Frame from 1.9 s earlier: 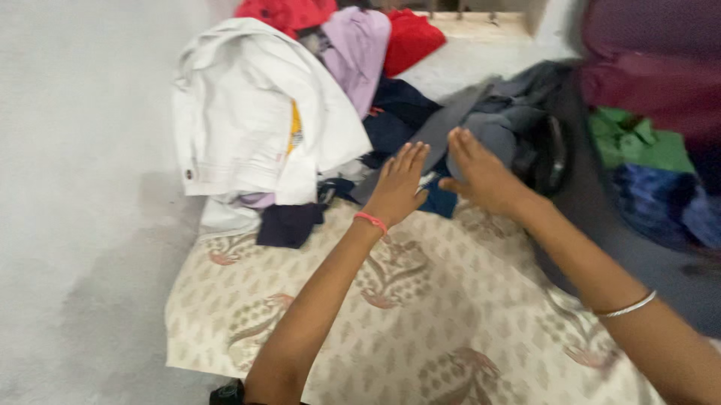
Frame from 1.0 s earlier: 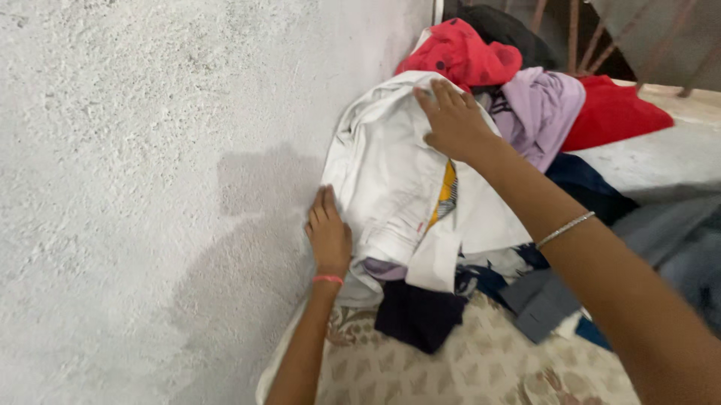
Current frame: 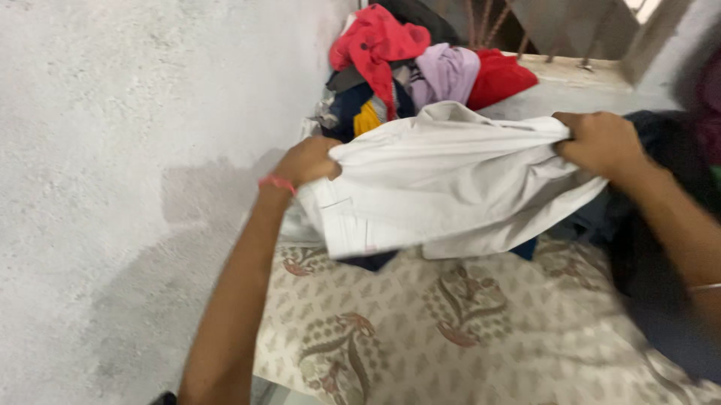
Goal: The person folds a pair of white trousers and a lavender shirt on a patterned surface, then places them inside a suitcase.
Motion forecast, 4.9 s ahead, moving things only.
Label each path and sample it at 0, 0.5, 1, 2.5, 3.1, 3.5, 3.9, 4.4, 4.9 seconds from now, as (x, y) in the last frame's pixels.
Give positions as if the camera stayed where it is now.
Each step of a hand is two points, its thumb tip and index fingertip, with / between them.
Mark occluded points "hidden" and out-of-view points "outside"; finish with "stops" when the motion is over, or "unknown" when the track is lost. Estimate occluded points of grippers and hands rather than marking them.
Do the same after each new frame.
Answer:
white trousers: (451, 186) (491, 156) (475, 252) (467, 256) (446, 243) (444, 245) (450, 238) (464, 196) (426, 265)
left hand: (336, 171)/(340, 163) (369, 169)/(385, 148) (377, 277)/(390, 245) (382, 197)/(368, 182) (328, 183)/(321, 173) (331, 214)/(319, 178) (328, 175)/(332, 176) (335, 136)/(332, 128) (374, 186)/(370, 167)
right hand: (561, 151)/(555, 126) (608, 201)/(612, 178) (537, 257)/(532, 252) (492, 239)/(494, 231) (472, 246)/(482, 235) (473, 238)/(479, 227) (512, 197)/(509, 196) (512, 179)/(512, 177) (454, 232)/(454, 216)

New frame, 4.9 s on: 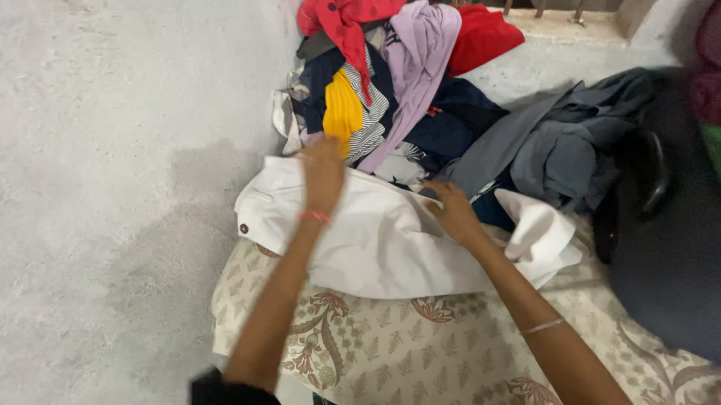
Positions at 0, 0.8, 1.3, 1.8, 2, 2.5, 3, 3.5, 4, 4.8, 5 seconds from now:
white trousers: (394, 239) (422, 243) (415, 241) (413, 241) (413, 242) (416, 241) (415, 238) (420, 236) (410, 230) (397, 213) (387, 212)
left hand: (342, 156)/(337, 135) (393, 221)/(391, 201) (395, 222)/(391, 202) (398, 220)/(391, 198) (398, 223)/(391, 200) (378, 180)/(383, 181) (352, 167)/(360, 161) (363, 169)/(367, 157) (460, 246)/(459, 224) (342, 192)/(361, 174) (319, 203)/(330, 192)
right hand: (427, 202)/(428, 185) (633, 219)/(674, 175) (506, 238)/(514, 249) (518, 216)/(530, 205) (506, 228)/(515, 218) (515, 225)/(520, 217) (513, 228)/(519, 219) (518, 225)/(524, 213) (560, 243)/(563, 240) (415, 187)/(431, 174) (364, 242)/(367, 212)

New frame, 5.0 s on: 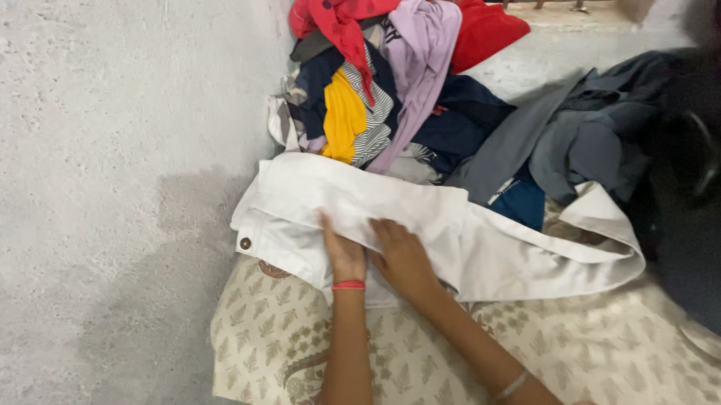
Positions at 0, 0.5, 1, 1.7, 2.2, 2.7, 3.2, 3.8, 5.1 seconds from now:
white trousers: (394, 219) (396, 228) (395, 237) (384, 230) (387, 232) (383, 237) (393, 238) (415, 238) (349, 229)
left hand: (320, 214)/(330, 200) (322, 222)/(302, 214) (301, 222)/(248, 238) (449, 194)/(443, 191) (455, 217)/(455, 199) (473, 247)/(459, 207) (486, 238)/(494, 228) (551, 241)/(550, 225) (287, 183)/(273, 172)
right hand: (371, 254)/(373, 221) (438, 275)/(412, 244) (435, 299)/(421, 259) (428, 282)/(441, 247) (499, 257)/(483, 231) (483, 231)/(481, 206) (593, 277)/(615, 288) (608, 272)/(638, 236) (395, 275)/(394, 245)

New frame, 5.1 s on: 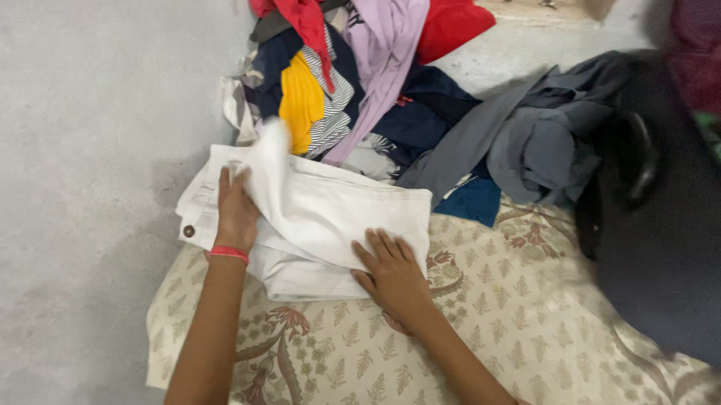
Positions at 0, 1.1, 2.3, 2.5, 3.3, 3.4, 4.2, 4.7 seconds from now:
white trousers: (310, 225) (306, 231) (416, 253) (411, 252) (404, 256) (404, 257) (373, 254) (373, 249)
left hand: (244, 176)/(232, 165) (391, 245)/(387, 219) (338, 194)/(325, 184) (333, 205)/(323, 195) (468, 253)/(457, 214) (467, 254)/(456, 214) (392, 239)/(387, 211) (386, 250)/(378, 218)
right hand: (355, 273)/(355, 241) (402, 234)/(399, 236) (411, 240)/(425, 207) (397, 253)/(416, 214) (496, 256)/(530, 226) (504, 255)/(538, 229) (428, 194)/(424, 189) (415, 210)/(428, 186)

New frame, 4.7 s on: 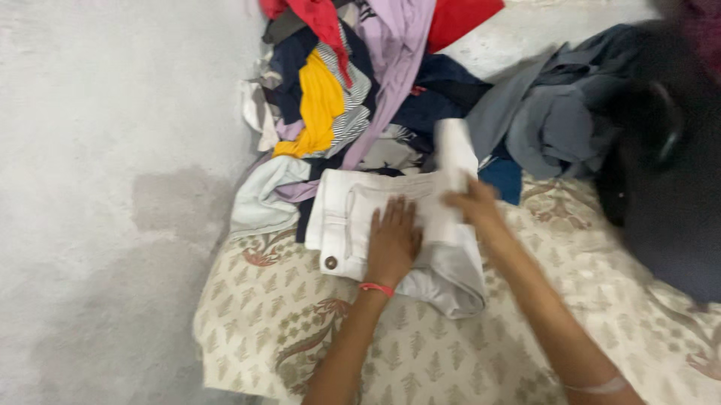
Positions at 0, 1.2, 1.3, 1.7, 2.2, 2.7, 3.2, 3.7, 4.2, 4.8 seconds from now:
white trousers: (403, 236) (406, 237) (408, 237) (408, 238) (400, 239) (408, 237) (523, 244) (463, 241) (453, 249) (456, 257)
left hand: (415, 237)/(405, 206) (495, 236)/(484, 202) (480, 229)/(471, 200) (406, 201)/(409, 187) (454, 199)/(444, 177) (457, 204)/(443, 177) (548, 203)/(531, 179) (421, 223)/(430, 211) (419, 188)/(412, 204) (447, 205)/(427, 183)
right hand: (444, 195)/(453, 171) (440, 219)/(452, 182) (441, 217)/(454, 180) (436, 215)/(461, 180) (448, 231)/(459, 191) (480, 220)/(471, 214) (580, 194)/(572, 168) (413, 232)/(434, 182) (418, 238)/(415, 223) (429, 278)/(439, 225)

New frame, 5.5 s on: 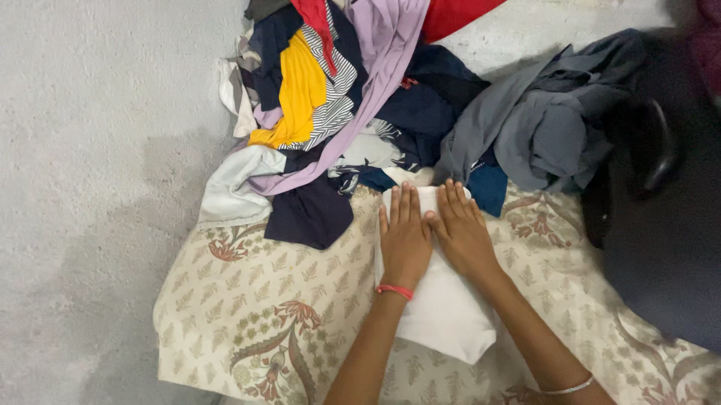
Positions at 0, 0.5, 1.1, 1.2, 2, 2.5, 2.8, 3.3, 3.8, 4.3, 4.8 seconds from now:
white trousers: (435, 270) (434, 264) (445, 274) (450, 267) (494, 208) (707, 89) outside outside outside outside outside
left hand: (427, 214)/(412, 188) (425, 214)/(409, 185) (432, 221)/(409, 193) (442, 228)/(406, 189) (423, 218)/(424, 209) (562, 88)/(559, 84) outside outside outside outside outside
right hand: (432, 216)/(445, 188) (446, 217)/(470, 192) (458, 257)/(455, 241) (470, 246)/(466, 231) (568, 225)/(551, 211) outside outside outside outside outside outside

